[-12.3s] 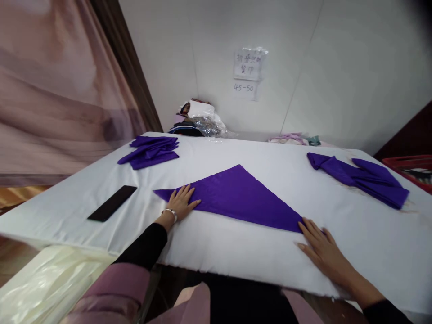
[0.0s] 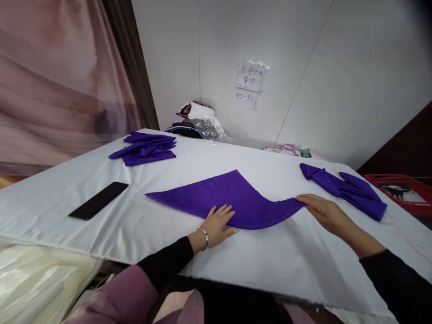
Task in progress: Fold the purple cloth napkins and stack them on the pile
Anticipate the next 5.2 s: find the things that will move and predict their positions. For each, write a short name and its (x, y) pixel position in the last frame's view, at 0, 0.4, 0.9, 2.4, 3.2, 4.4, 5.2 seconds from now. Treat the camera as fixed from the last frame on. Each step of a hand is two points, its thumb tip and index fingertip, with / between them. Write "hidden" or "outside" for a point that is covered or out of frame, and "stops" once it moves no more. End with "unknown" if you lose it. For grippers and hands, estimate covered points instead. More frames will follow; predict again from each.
purple cloth napkin: (228, 198) (215, 192) (217, 199) (203, 203) (211, 202) (204, 199) (206, 210)
left hand: (238, 230)/(235, 212) (245, 196)/(243, 191) (200, 191)/(200, 194) (155, 195)/(153, 200) (151, 196)/(149, 193) (149, 200)/(148, 199) (159, 234)/(160, 233)
right hand: (305, 205)/(295, 200) (242, 179)/(235, 183) (222, 175)/(219, 174) (224, 186)/(224, 181) (228, 187)/(227, 182) (212, 224)/(201, 215) (229, 235)/(216, 220)

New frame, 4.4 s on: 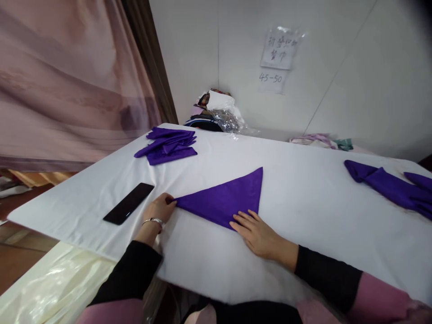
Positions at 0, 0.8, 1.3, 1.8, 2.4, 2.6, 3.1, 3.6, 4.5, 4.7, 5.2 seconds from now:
purple cloth napkin: (228, 199) (236, 218) (246, 215) (250, 220) (247, 207) (247, 206) (246, 205) stops
left hand: (175, 202)/(173, 200) (190, 253)/(191, 249) (204, 252)/(203, 235) (225, 200)/(225, 198) (233, 173)/(232, 172) (235, 174)/(235, 174) (234, 171)/(233, 175) (234, 172)/(233, 174) (233, 170)/(232, 175) (234, 171)/(232, 175) (235, 173)/(234, 169)
right hand: (244, 235)/(230, 224) (266, 252)/(249, 233) (255, 244)/(239, 230) (276, 252)/(262, 232) (288, 235)/(283, 218) (287, 231)/(282, 219) (287, 226)/(283, 228) (288, 225)/(287, 232) (265, 208)/(268, 217) (267, 207)/(268, 211) (270, 208)/(272, 209)

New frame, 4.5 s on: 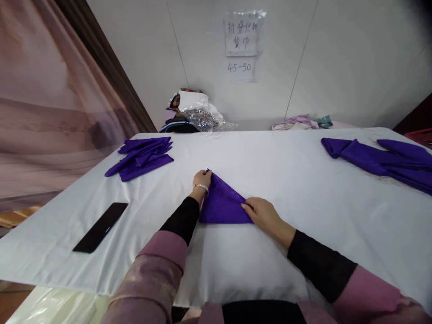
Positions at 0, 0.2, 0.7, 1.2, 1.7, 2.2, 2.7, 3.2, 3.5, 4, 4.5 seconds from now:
purple cloth napkin: (223, 203) (224, 204) (225, 203) (234, 206) (254, 218) (258, 222) (258, 220) (259, 221) (256, 221) (255, 218) (255, 221)
left hand: (210, 171)/(211, 176) (212, 172)/(212, 176) (213, 173)/(213, 169) (211, 183)/(209, 186) (218, 210)/(219, 209) (251, 207)/(250, 201) (248, 205)/(245, 207) (245, 205)/(246, 203) (242, 202)/(242, 203) (240, 202)/(238, 203) (236, 203)/(237, 205)
right hand: (243, 204)/(247, 212) (245, 202)/(248, 206) (249, 203)/(252, 204) (261, 201)/(263, 204) (266, 194)/(256, 191) (265, 198)/(260, 197) (265, 196)/(266, 200) (265, 195)/(265, 197) (265, 195)/(266, 197) (268, 190)/(267, 191) (248, 234)/(239, 206)

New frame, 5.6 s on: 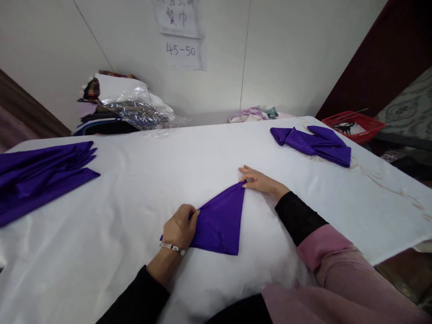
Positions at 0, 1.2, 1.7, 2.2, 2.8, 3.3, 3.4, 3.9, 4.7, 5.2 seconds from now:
purple cloth napkin: (219, 222) (214, 224) (216, 220) (214, 226) (224, 233) (231, 246) (232, 243) (233, 232) (231, 225) (231, 225)
left hand: (196, 212)/(195, 215) (195, 212)/(197, 209) (195, 212)/(198, 208) (194, 229)/(197, 218) (202, 258)/(197, 234) (214, 261)/(223, 252) (221, 258)/(218, 254) (215, 231)/(214, 222) (212, 230)/(210, 214) (212, 230)/(207, 213)
right hand: (243, 186)/(242, 185) (223, 201)/(214, 195) (233, 208)/(227, 190) (222, 239)/(216, 219) (211, 269)/(194, 245) (232, 263)/(228, 256) (233, 249)/(230, 245) (224, 213)/(224, 214) (217, 202)/(222, 205) (214, 200)/(210, 190)

